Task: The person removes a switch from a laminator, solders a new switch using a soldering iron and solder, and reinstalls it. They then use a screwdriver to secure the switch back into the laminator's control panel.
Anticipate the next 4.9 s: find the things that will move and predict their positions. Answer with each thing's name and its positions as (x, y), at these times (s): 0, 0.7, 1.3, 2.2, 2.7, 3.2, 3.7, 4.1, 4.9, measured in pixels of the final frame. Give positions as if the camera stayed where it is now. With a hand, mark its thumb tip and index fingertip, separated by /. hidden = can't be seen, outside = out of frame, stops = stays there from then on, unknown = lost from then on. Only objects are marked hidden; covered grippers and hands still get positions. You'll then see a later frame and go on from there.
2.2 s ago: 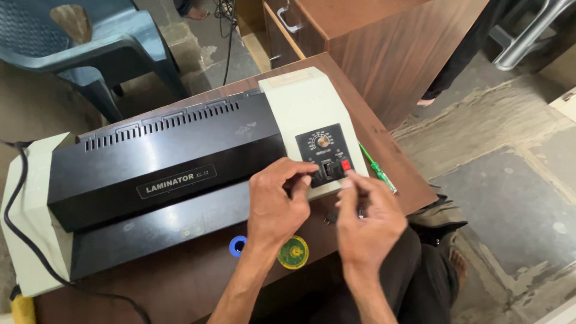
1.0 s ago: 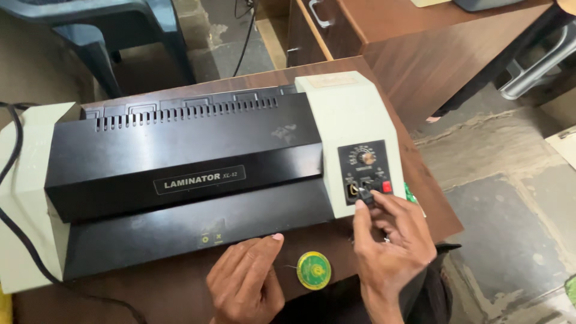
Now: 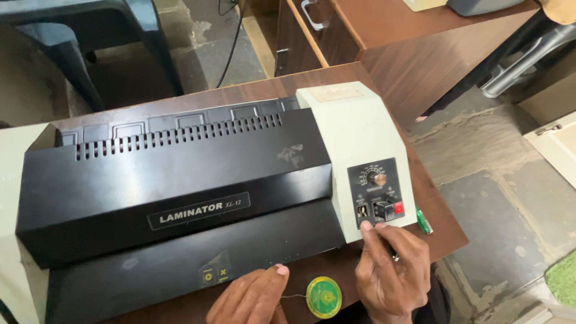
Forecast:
black rocker switch with attached wires: (371, 223) (382, 219) (385, 221) (382, 220) (383, 218) (380, 222) (370, 216) stops
green and yellow tin lid: (324, 297) (324, 297) (324, 297) (324, 297) (324, 297) (324, 297) (324, 297) (360, 294) (286, 313)
left hand: (269, 280)/(279, 265) (325, 256)/(329, 242) (371, 226)/(373, 217) (372, 223)/(371, 211) (365, 219)/(368, 213) (366, 236)/(368, 229) (336, 293)/(341, 290) outside outside/(280, 296)
right hand: (369, 232)/(367, 226) (376, 225)/(394, 212) (376, 230)/(393, 218) (375, 226)/(387, 226) (377, 229)/(382, 227) (377, 238)/(380, 229) (429, 287)/(430, 255) (378, 300)/(386, 292) outside/(280, 289)

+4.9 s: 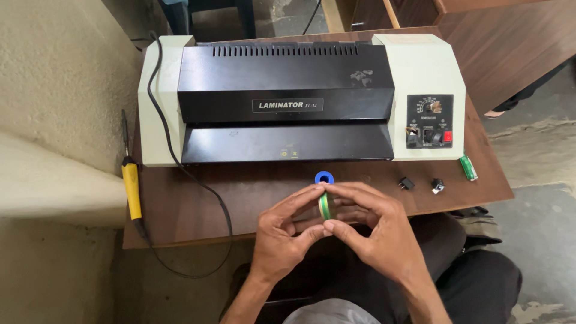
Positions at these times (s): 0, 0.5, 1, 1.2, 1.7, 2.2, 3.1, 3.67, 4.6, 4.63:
green and yellow tin lid: (326, 207) (323, 192) (363, 186) (364, 202) stops
round tin of amber soldering flux: (321, 207) (317, 191) (286, 160) (290, 151) (285, 143) (285, 143) (285, 143) (285, 143) (288, 154) (288, 154)
yellow-handled soldering iron: (131, 173) (131, 173) (131, 173) (131, 173) (131, 173) (41, 194) (346, 194) (331, 187) (470, 274) (481, 277)
left hand: (330, 227)/(324, 188) (325, 208)/(318, 173) (299, 180)/(277, 141) (300, 165)/(281, 134) (158, 198)/(134, 191) (199, 219)/(181, 203) (297, 170)/(260, 113) (292, 160)/(261, 112) (221, 177)/(187, 142) (231, 179)/(199, 144)
right hand: (328, 224)/(325, 184) (324, 209)/(321, 169) (361, 207)/(366, 166) (355, 218)/(364, 184) (353, 218)/(360, 200) (326, 225)/(331, 217) (352, 215)/(358, 197) (337, 206)/(341, 187) (463, 284)/(439, 278) (475, 287)/(448, 280)

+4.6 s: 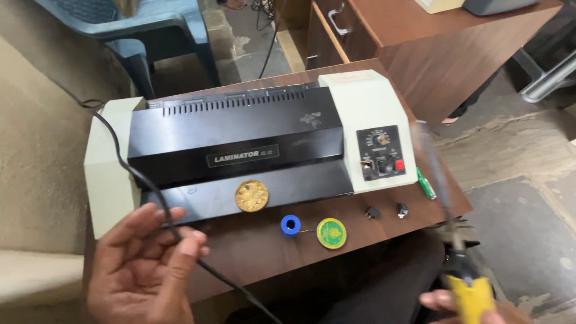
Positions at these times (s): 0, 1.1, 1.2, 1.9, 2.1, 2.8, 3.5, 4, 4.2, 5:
yellow-handled soldering iron: (468, 288) (441, 298) (438, 295) (424, 285) (419, 285) (398, 298) (417, 284) (427, 276) (428, 275) (430, 270)
left hand: (190, 242)/(152, 212) (386, 184)/(365, 176) (381, 182)/(366, 176) (371, 180)/(363, 170) (369, 178)/(366, 164) (368, 179)/(363, 166) (354, 180)/(356, 162) (370, 169)/(370, 162) (366, 170)/(367, 164) (377, 179)/(366, 171)
right hand: (464, 299)/(439, 294) (453, 314)/(431, 311) (452, 315)/(428, 311) (430, 297)/(416, 301) (424, 295)/(417, 298) (422, 301)/(417, 305) (434, 296)/(430, 291) (426, 300)/(441, 284) (423, 299)/(441, 283) (450, 299)/(442, 283)

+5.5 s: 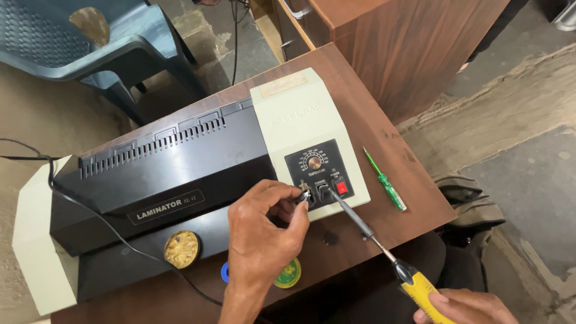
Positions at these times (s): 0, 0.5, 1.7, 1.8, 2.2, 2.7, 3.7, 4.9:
yellow-handled soldering iron: (416, 283) (412, 293) (402, 317) outside outside outside outside outside
left hand: (304, 204)/(300, 194) (313, 212)/(306, 195) (215, 227)/(204, 203) (170, 253)/(156, 232) outside outside outside (201, 273)/(139, 235)
right hand: (445, 303)/(435, 290) (436, 309)/(433, 309) (418, 313)/(417, 299) (386, 318)/(386, 304) outside outside outside (329, 257)/(315, 238)

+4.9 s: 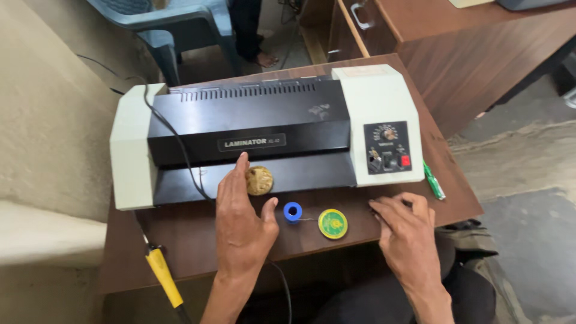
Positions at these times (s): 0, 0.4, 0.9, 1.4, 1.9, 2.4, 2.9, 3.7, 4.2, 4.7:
black rocker switch with bare pins: (376, 212) (363, 217) (344, 223) (339, 226) (340, 222) (335, 220) (352, 219) (338, 219) (340, 219) (357, 218)
round tin of amber soldering flux: (259, 181) (256, 182) (313, 222) (317, 221) (317, 219) (318, 218) (311, 213) (320, 216) stops
left hand: (274, 203)/(241, 153) (266, 198)/(238, 152) (319, 243)/(284, 179) (327, 241)/(279, 174) (323, 239)/(279, 175) (327, 239)/(284, 174) (318, 232)/(277, 171) (329, 236)/(291, 173) stops
right hand: (379, 218)/(373, 199) (362, 223)/(366, 205) (346, 232)/(349, 211) (342, 236)/(347, 219) (343, 229)/(348, 213) (341, 228)/(340, 210) (361, 223)/(359, 208) (340, 229)/(343, 210) (341, 227)/(344, 208) (369, 220)/(366, 208)

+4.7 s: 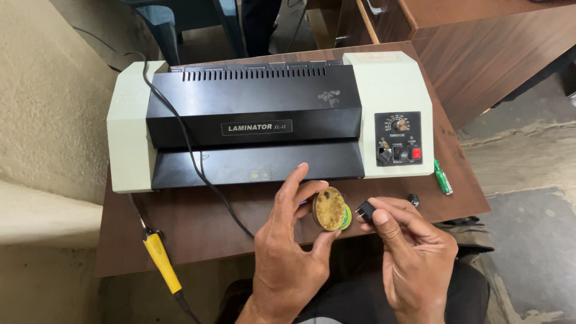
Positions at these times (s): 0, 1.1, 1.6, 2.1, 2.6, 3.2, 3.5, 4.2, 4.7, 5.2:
black rocker switch with bare pins: (365, 212) (357, 216) (357, 219) (350, 206) (325, 185) (321, 179) (317, 180) (323, 180) (332, 185) (326, 190)
round tin of amber soldering flux: (329, 209) (329, 207) (328, 206) (289, 169) (279, 162) (279, 162) (279, 162) (293, 177) (291, 174) (295, 177)
left hand: (339, 228)/(304, 165) (336, 227)/(299, 163) (337, 225)/(298, 162) (295, 188)/(277, 145) (288, 188)/(270, 150) (286, 194)/(269, 152) (285, 182)/(267, 138) (306, 197)/(278, 144) (303, 194)/(273, 142) (304, 196)/(280, 145)
right hand: (379, 214)/(376, 202) (365, 221)/(370, 209) (364, 226)/(368, 216) (360, 204)/(356, 193) (330, 194)/(330, 177) (325, 192)/(328, 172) (320, 191)/(325, 177) (322, 192)/(331, 174) (331, 193)/(338, 176) (340, 189)/(331, 181)

